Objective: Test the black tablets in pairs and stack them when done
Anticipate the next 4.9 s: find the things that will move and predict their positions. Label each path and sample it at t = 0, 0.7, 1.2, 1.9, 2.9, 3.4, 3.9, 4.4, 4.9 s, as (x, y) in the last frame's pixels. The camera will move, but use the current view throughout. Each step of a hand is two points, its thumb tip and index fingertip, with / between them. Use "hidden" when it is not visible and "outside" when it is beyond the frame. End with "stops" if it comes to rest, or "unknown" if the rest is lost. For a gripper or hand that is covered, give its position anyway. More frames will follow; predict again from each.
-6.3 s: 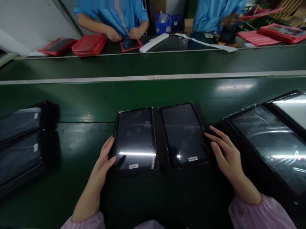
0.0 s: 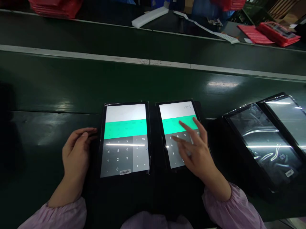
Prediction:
left hand: (91, 131)/(93, 130) (91, 129)/(91, 128) (94, 118)/(101, 114) (106, 129)/(107, 114) (107, 134)/(104, 111) (103, 125)/(106, 112) (113, 116)/(110, 103) (99, 123)/(100, 110) (97, 124)/(100, 109)
right hand: (183, 140)/(173, 136) (198, 127)/(189, 122) (151, 134)/(142, 129) (141, 131)/(138, 128) (141, 131)/(140, 128) (174, 119)/(170, 115) (206, 123)/(205, 118) (199, 142)/(197, 132) (178, 155)/(171, 152)

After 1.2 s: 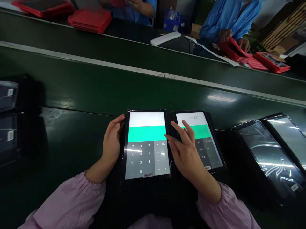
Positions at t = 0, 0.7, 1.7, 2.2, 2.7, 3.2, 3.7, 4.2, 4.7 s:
left hand: (120, 121)/(124, 118) (128, 132)/(127, 118) (129, 137)/(125, 116) (125, 128)/(128, 116) (133, 121)/(131, 109) (121, 126)/(121, 114) (119, 127)/(122, 113) (124, 125)/(123, 113) (125, 121)/(125, 112)
right hand: (172, 140)/(162, 135) (162, 137)/(156, 134) (162, 136)/(157, 133) (191, 128)/(184, 124) (217, 134)/(214, 129) (212, 151)/(208, 141) (195, 161)/(187, 158) (195, 144)/(190, 136) (195, 137)/(190, 129)

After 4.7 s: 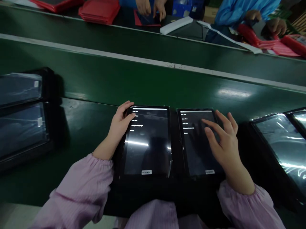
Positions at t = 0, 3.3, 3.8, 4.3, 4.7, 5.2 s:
black tablet with barcode sticker: (22, 130) (22, 130) (150, 144) (161, 145) (153, 144) (153, 141)
black tablet with barcode sticker: (21, 88) (224, 157) (217, 156) (220, 159) (217, 153) (215, 149)
right hand: (205, 129)/(200, 121) (228, 142)/(234, 127) (233, 135)/(228, 126) (243, 152)/(243, 134) (246, 174)/(243, 143) (240, 192)/(222, 186)

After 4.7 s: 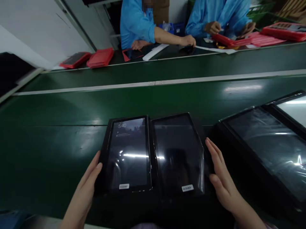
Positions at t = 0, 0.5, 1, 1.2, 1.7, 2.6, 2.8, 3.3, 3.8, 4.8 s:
left hand: (101, 157)/(96, 149) (117, 168)/(98, 147) (102, 163)/(89, 149) (104, 164)/(93, 150) (106, 162)/(95, 149) (113, 159)/(96, 147) (112, 159)/(97, 146) (112, 171)/(98, 147) stops
right hand: (211, 173)/(208, 141) (201, 194)/(187, 190) (199, 171)/(188, 158) (202, 176)/(190, 167) (196, 177)/(186, 162) (196, 183)/(186, 172) (197, 188)/(184, 185) (187, 182)/(180, 183) (187, 175)/(179, 176) (184, 185)/(174, 184)

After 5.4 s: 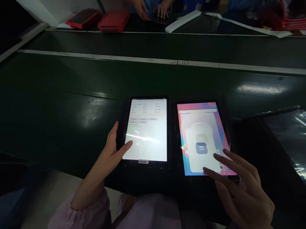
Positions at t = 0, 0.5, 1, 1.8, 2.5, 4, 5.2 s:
left hand: (130, 138)/(114, 120) (129, 149)/(115, 120) (116, 116)/(121, 110) unknown
right hand: (216, 172)/(204, 170) (217, 171)/(204, 169) (230, 143)/(217, 140) (222, 129)/(213, 128) (222, 131)/(213, 126) (222, 132)/(211, 125) (161, 124)/(157, 120)

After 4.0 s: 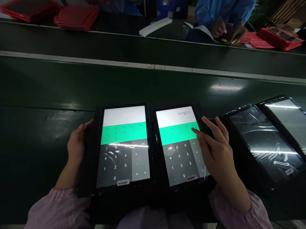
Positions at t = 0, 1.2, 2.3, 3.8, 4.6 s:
left hand: (85, 123)/(98, 119) (99, 136)/(91, 113) (98, 138)/(94, 115) (99, 113)/(102, 105) (104, 120)/(101, 105)
right hand: (198, 136)/(189, 129) (139, 135)/(136, 131) (137, 135)/(135, 130) (171, 161)/(163, 157) (185, 137)/(177, 129)

